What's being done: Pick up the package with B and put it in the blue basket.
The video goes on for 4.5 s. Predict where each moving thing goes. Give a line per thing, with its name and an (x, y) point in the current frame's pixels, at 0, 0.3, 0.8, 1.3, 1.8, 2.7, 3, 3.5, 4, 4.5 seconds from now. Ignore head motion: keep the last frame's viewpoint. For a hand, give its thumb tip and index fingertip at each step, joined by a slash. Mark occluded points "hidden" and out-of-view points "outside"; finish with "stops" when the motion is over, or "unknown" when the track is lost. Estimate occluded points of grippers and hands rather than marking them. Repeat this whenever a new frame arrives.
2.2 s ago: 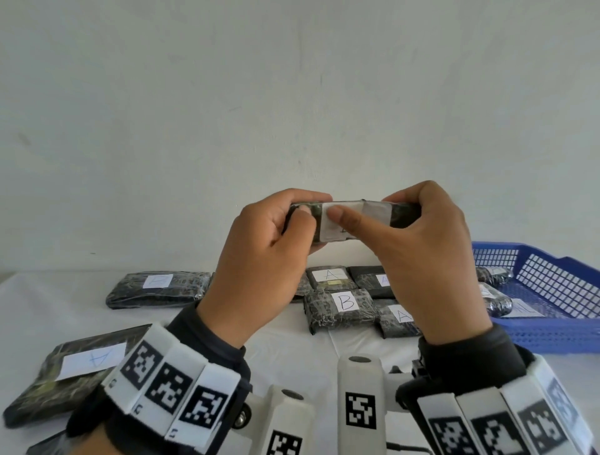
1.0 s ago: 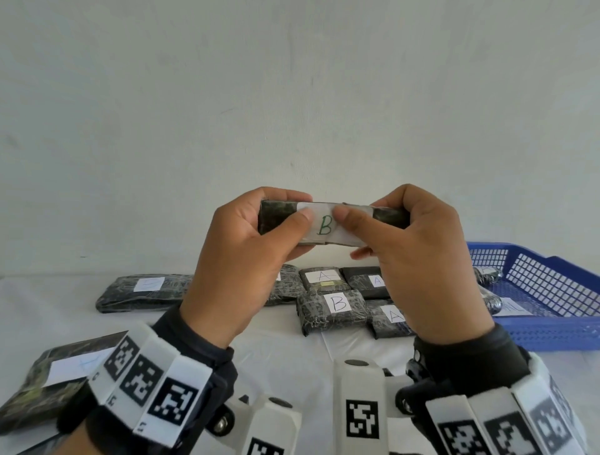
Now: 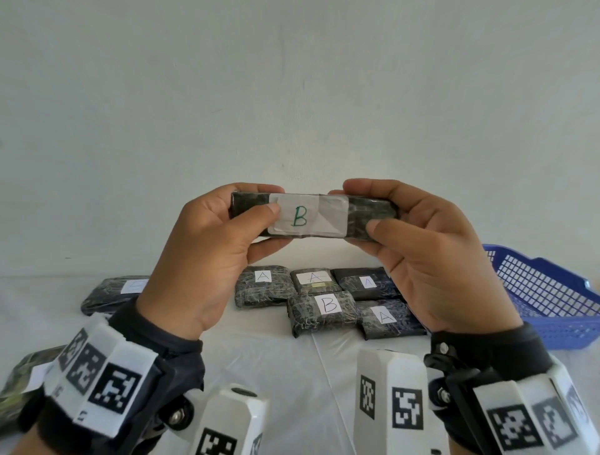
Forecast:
slim dark package labeled B: (314, 215) (315, 220) (321, 220) (305, 223) (311, 201) (320, 208) (317, 206) (320, 197) (303, 186) (311, 202)
left hand: (272, 207)/(284, 199) (280, 215)/(285, 203) (304, 226)/(296, 206) (275, 223)/(273, 203) (253, 185)/(272, 185) (283, 199)/(285, 194) (277, 196)/(281, 190) (258, 183)/(281, 189) (240, 169)/(263, 176) (247, 171)/(276, 193)
right hand: (373, 229)/(351, 194) (360, 237)/(346, 205) (324, 230)/(343, 210) (318, 239)/(331, 191) (368, 206)/(354, 199) (322, 201)/(366, 186) (316, 202)/(364, 185) (367, 183)/(364, 183) (376, 175)/(358, 180) (388, 184)/(369, 194)

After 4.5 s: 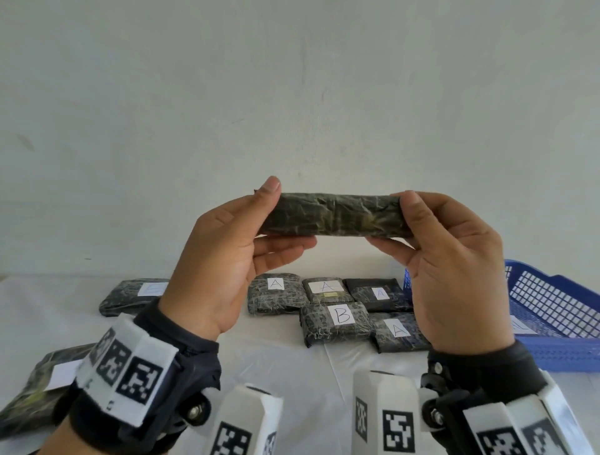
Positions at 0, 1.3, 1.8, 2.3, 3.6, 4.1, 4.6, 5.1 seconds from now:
slim dark package labeled B: (335, 215) (358, 234) (354, 230) (350, 234) (334, 217) stops
left hand: (274, 183)/(301, 205) (319, 225)/(332, 217) (320, 227)/(331, 209) (312, 232)/(333, 215) (283, 190)/(310, 207) (283, 191)/(300, 204) (310, 206)/(313, 206) (280, 188)/(303, 206)
right hand: (412, 200)/(392, 208) (364, 219)/(390, 232) (341, 222)/(379, 224) (344, 233)/(372, 227) (413, 203)/(383, 196) (392, 202)/(374, 194) (357, 214)/(374, 192) (387, 202)/(375, 196)

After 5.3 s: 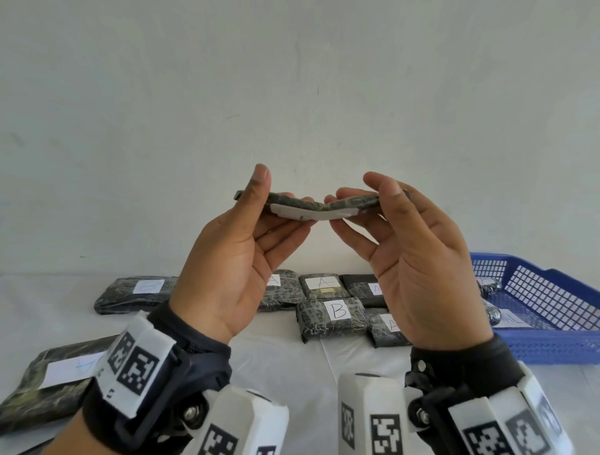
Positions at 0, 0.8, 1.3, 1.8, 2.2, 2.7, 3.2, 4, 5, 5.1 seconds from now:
slim dark package labeled B: (319, 208) (330, 217) (322, 225) (328, 220) (309, 230) (318, 232) (325, 223) (320, 230) (303, 252) (304, 259)
left hand: (257, 173)/(291, 195) (322, 232)/(326, 225) (310, 213)/(312, 225) (310, 218)/(312, 225) (302, 215)/(278, 181) (312, 239)/(319, 221) (312, 211)/(317, 214) (312, 225)/(316, 221) (302, 242)/(333, 248) (317, 248)/(347, 260)
right hand: (393, 194)/(368, 186) (334, 231)/(333, 217) (335, 221)/(319, 219) (341, 218)/(322, 219) (317, 267)/(313, 241) (346, 212)/(331, 212) (341, 221)/(330, 214) (339, 229)/(333, 227) (345, 226)/(332, 193) (348, 231)/(326, 212)

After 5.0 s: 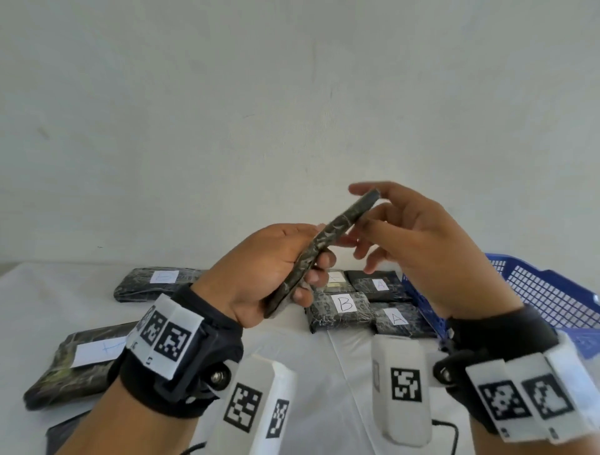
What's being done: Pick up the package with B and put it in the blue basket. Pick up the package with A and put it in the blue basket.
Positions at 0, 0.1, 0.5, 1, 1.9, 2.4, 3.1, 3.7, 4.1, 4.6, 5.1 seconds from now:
slim dark package labeled B: (318, 248) (320, 255) (414, 270) (521, 275) (504, 302) stops
square black package labeled A: (64, 432) (64, 432) hidden hidden hidden hidden outside (218, 369) (308, 244) (359, 195) (325, 239)
left hand: (320, 239)/(348, 245) (336, 245)/(362, 257) (395, 246)/(382, 270) (532, 266)/(489, 250) (471, 287)/(446, 291) (435, 258)/(423, 254) outside/(132, 406) (230, 428)/(222, 322) (305, 247)/(279, 212) (332, 137)/(349, 160) (312, 181)/(316, 209)
right hand: (361, 225)/(349, 195) (364, 231)/(345, 212) (444, 289)/(423, 285) (543, 291)/(532, 270) (517, 293)/(497, 281) (458, 258)/(453, 248) (210, 396)/(224, 387) (226, 355)/(223, 364) (350, 242)/(338, 236) (393, 148)/(381, 163) (340, 186)/(364, 225)

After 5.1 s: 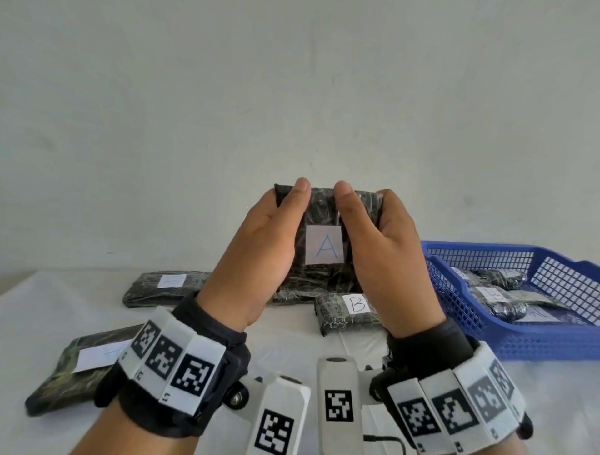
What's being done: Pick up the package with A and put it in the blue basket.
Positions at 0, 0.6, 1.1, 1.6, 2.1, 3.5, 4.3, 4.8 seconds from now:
square black package labeled A: (327, 239) (326, 248) (324, 245) (328, 246) (328, 243) (338, 237) (335, 215) (346, 215)
left hand: (308, 176)/(317, 206) (301, 184)/(307, 228) (291, 182)/(301, 222) (294, 194)/(302, 239) (302, 189)/(316, 214) (311, 210)/(331, 202) (318, 204)/(300, 164) (321, 207)/(311, 162)
right hand: (340, 181)/(369, 223) (341, 188)/(370, 233) (381, 189)/(379, 225) (357, 185)/(375, 224) (331, 194)/(371, 218) (339, 193)/(365, 189) (373, 190)/(382, 178) (357, 186)/(391, 163)

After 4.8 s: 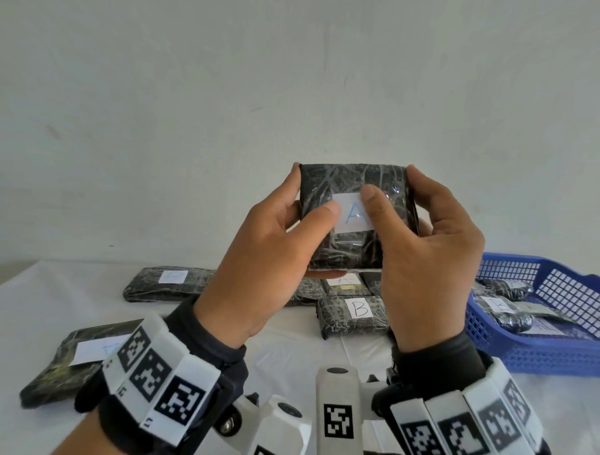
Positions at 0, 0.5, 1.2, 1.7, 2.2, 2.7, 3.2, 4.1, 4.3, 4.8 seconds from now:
square black package labeled A: (356, 216) (346, 208) (342, 197) (339, 195) (341, 195) (356, 210) (350, 213) (340, 220) (340, 232) (341, 237)
left hand: (331, 207)/(322, 161) (317, 210)/(329, 163) (334, 215)/(307, 136) (325, 209)/(326, 162) (303, 206)/(328, 194) (328, 179)/(331, 210) (345, 199)/(334, 221) (300, 165)/(325, 184) (301, 170)/(316, 217) (325, 183)/(330, 215)
right hand: (370, 186)/(404, 165) (355, 196)/(400, 158) (355, 196)/(392, 157) (338, 212)/(385, 156) (365, 214)/(389, 145) (376, 191)/(375, 221) (357, 187)/(358, 216) (391, 183)/(343, 196) (367, 180)/(343, 211) (345, 198)/(337, 214)

